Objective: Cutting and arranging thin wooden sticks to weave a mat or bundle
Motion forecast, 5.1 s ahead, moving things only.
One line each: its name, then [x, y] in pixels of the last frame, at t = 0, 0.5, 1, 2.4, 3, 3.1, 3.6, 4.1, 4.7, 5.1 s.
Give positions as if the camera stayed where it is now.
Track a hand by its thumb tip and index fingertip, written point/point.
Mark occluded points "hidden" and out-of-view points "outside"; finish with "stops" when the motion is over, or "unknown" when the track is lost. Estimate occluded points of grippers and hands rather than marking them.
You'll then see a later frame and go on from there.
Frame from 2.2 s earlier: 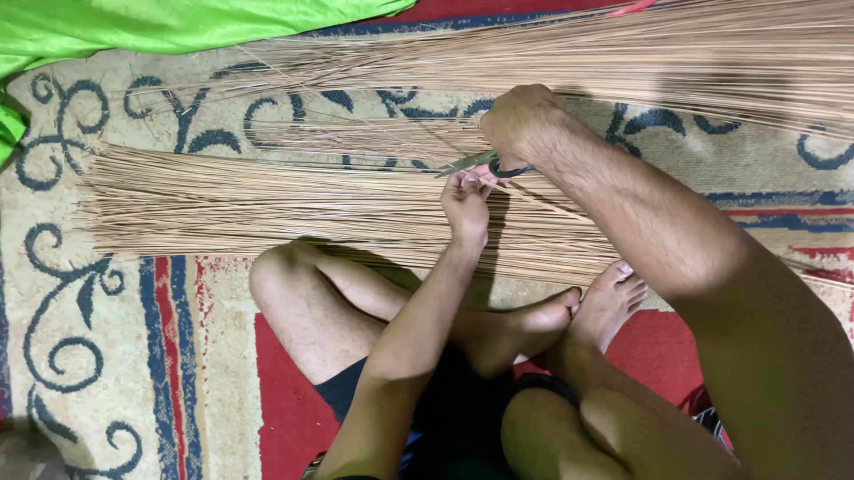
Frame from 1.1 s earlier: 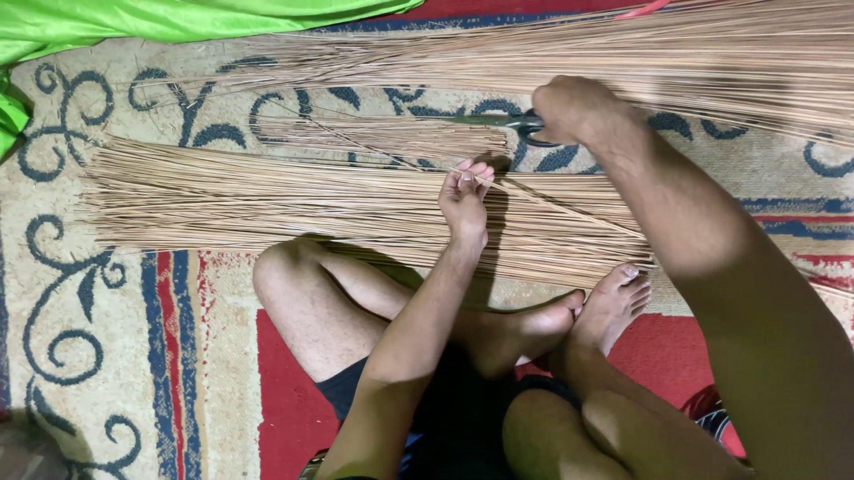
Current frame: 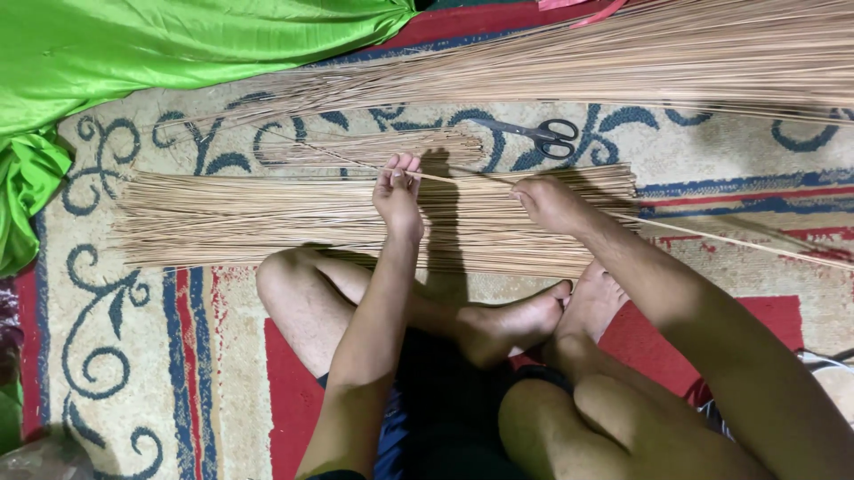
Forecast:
long thin wooden stick: [600, 212] [589, 213] [582, 202] [456, 199] [418, 207] hidden hidden hidden hidden hidden
left hand: [396, 171]/[397, 158] [472, 215]/[484, 207] [438, 199]/[441, 197] [433, 207]/[438, 203] [419, 207]/[416, 209] [419, 210]/[418, 211] [421, 209]/[418, 207] [415, 211]/[412, 211] [403, 213]/[408, 207] [368, 193]/[377, 171]
right hand: [520, 200]/[516, 203] [510, 210]/[505, 210] [555, 208]/[556, 209] [548, 210]/[542, 204] [538, 206]/[528, 203] [538, 208]/[531, 203] [537, 209]/[534, 208] [533, 209]/[537, 211] [527, 208]/[531, 204] [521, 206]/[524, 201]

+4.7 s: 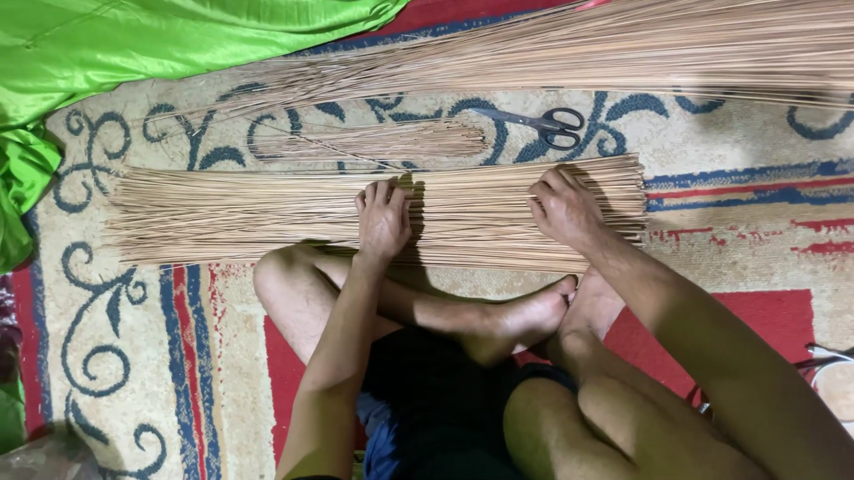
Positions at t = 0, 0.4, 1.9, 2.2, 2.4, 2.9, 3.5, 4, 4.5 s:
long thin wooden stick: hidden hidden hidden hidden hidden hidden hidden [463, 157] [505, 166]
left hand: [403, 207]/[408, 200] [366, 186]/[375, 162] [393, 187]/[389, 182] [393, 178]/[390, 171] [395, 172]/[389, 169] [374, 111]/[376, 88] [381, 95]/[381, 83] [441, 167]/[448, 166] [407, 182]/[410, 181]
right hand: [530, 200]/[535, 195] [524, 198]/[528, 193] [502, 210]/[515, 170] [504, 211]/[515, 172] [506, 206]/[516, 170] [492, 167]/[502, 142] [485, 158]/[495, 137] [478, 158]/[470, 134] [550, 161]/[554, 160]

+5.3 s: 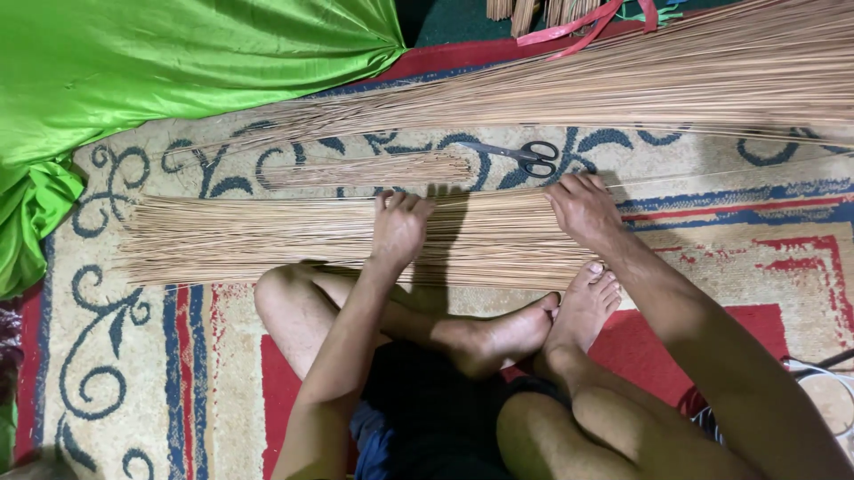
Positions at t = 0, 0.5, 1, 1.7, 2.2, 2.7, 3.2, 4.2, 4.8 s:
long thin wooden stick: [514, 193] [511, 197] [487, 215] [465, 212] [456, 211] [459, 212] [457, 208] [462, 193] [464, 215]
left hand: [432, 208]/[429, 211] [444, 213]/[440, 214] [479, 222]/[474, 223] [462, 223]/[458, 223] [444, 221]/[446, 221] [449, 225]/[451, 222] [447, 218]/[447, 218] [440, 199]/[445, 198] [478, 221]/[477, 228]
right hand: [548, 196]/[552, 196] [541, 205]/[544, 202] [508, 221]/[509, 218] [536, 221]/[535, 217] [588, 212]/[586, 205] [604, 222]/[604, 217] [604, 215]/[603, 209] [611, 165]/[622, 154] [511, 222]/[504, 211]

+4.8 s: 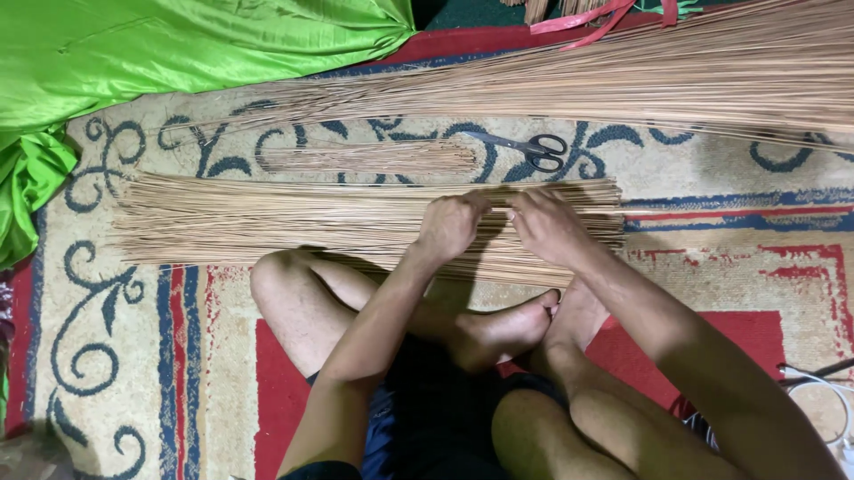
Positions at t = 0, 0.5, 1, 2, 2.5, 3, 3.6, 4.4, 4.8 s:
long thin wooden stick: [467, 208] [473, 203] [502, 208] [577, 214] [597, 215] [603, 228] [607, 242] [591, 220] [564, 209]
left hand: [481, 214]/[480, 222] [443, 218]/[444, 216] [462, 222]/[469, 219] [459, 223]/[462, 223] [442, 213]/[445, 214] [465, 216]/[468, 215] [471, 219]/[472, 220] [433, 189]/[435, 175] [420, 183]/[417, 169]
right hand: [514, 217]/[508, 205] [552, 215]/[546, 214] [532, 224]/[525, 224] [528, 221]/[524, 220] [551, 215]/[552, 217] [538, 221]/[538, 225] [499, 226]/[494, 231] [472, 198]/[464, 211] [552, 171]/[559, 153]

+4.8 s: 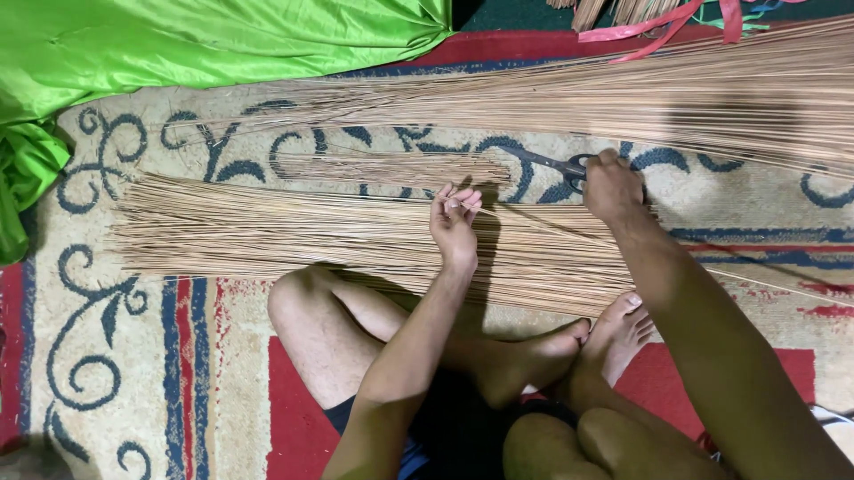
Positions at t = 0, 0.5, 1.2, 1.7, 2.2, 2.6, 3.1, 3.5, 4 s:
black-handled scissors: [566, 167] [544, 167] [492, 166] [490, 166] [484, 175] [483, 178] [533, 156] [580, 166] [577, 162]
long thin wooden stick: [607, 240] [605, 245] [598, 243] [597, 244] [590, 245] [588, 242] [594, 239] [623, 249] [642, 260]
left hand: [450, 201]/[448, 186] [457, 196]/[458, 183] [465, 189]/[469, 177] [470, 191]/[473, 177] [471, 197]/[475, 186] [470, 195]/[474, 185] [462, 197]/[465, 184] [461, 202]/[463, 189] [419, 204]/[394, 197]
right hand: [586, 189]/[594, 170] [571, 183]/[573, 164] [510, 185]/[528, 168] [505, 191]/[518, 159] [497, 190]/[511, 160] [494, 190]/[506, 163] [565, 175]/[571, 163] [598, 173]/[601, 165] [543, 235]/[538, 236]

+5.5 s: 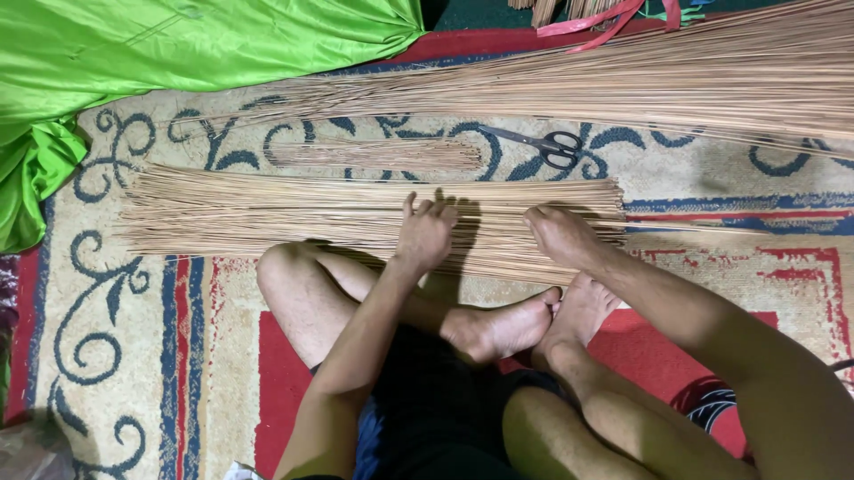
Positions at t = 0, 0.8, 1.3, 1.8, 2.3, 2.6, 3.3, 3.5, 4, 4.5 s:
long thin wooden stick: [514, 213] [423, 216] [401, 213] hidden hidden hidden hidden hidden hidden hidden
left hand: [444, 226]/[451, 225] [465, 226]/[464, 219] [448, 221]/[464, 217] [473, 215]/[475, 213] [474, 224]/[476, 208] [482, 228]/[483, 204] [478, 226]/[478, 205] [465, 207]/[464, 189] [415, 155]/[415, 146] [416, 123]/[420, 120]
right hand: [533, 230]/[529, 227] [541, 228]/[537, 225] [557, 222]/[548, 216] [564, 215]/[566, 212] [648, 188]/[645, 195] [655, 198]/[638, 198] [636, 188]/[647, 187] [583, 183]/[601, 166] [483, 149]/[484, 144] [471, 139]/[469, 135]

